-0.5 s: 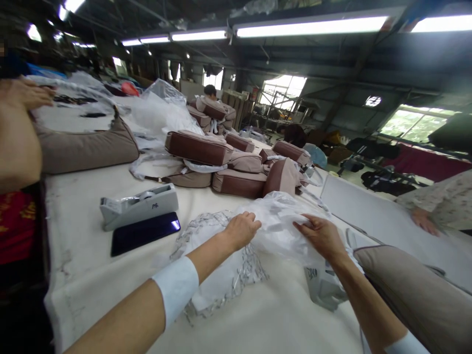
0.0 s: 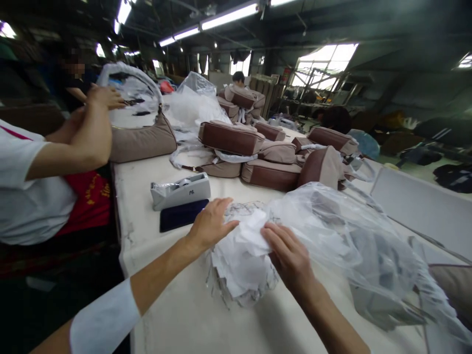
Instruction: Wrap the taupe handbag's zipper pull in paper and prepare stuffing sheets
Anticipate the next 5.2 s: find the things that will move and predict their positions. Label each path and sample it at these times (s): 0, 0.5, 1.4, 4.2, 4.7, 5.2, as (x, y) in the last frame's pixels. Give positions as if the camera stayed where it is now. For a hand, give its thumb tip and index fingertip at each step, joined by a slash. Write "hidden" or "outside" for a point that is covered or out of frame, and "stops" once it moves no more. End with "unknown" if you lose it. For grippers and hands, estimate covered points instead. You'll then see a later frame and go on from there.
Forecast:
bundle of white paper sheets: (242, 251) (244, 254) (243, 248) (296, 264) stops
left hand: (238, 215)/(237, 206) (227, 222)/(228, 225) (251, 279)/(264, 263) (195, 248)/(197, 241) (184, 332)/(200, 326) outside

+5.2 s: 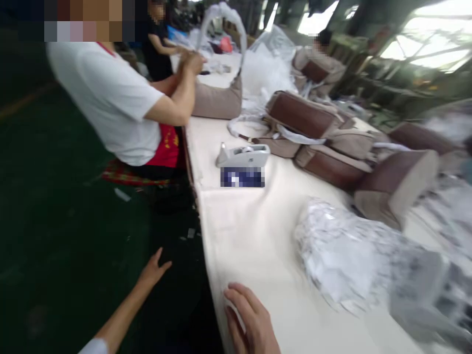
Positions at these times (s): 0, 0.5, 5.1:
bundle of white paper sheets: (347, 256) (372, 260) (403, 266)
left hand: (173, 249)/(166, 242) (325, 282)/(327, 281) outside
right hand: (241, 308)/(234, 289) (353, 314)/(343, 292) outside

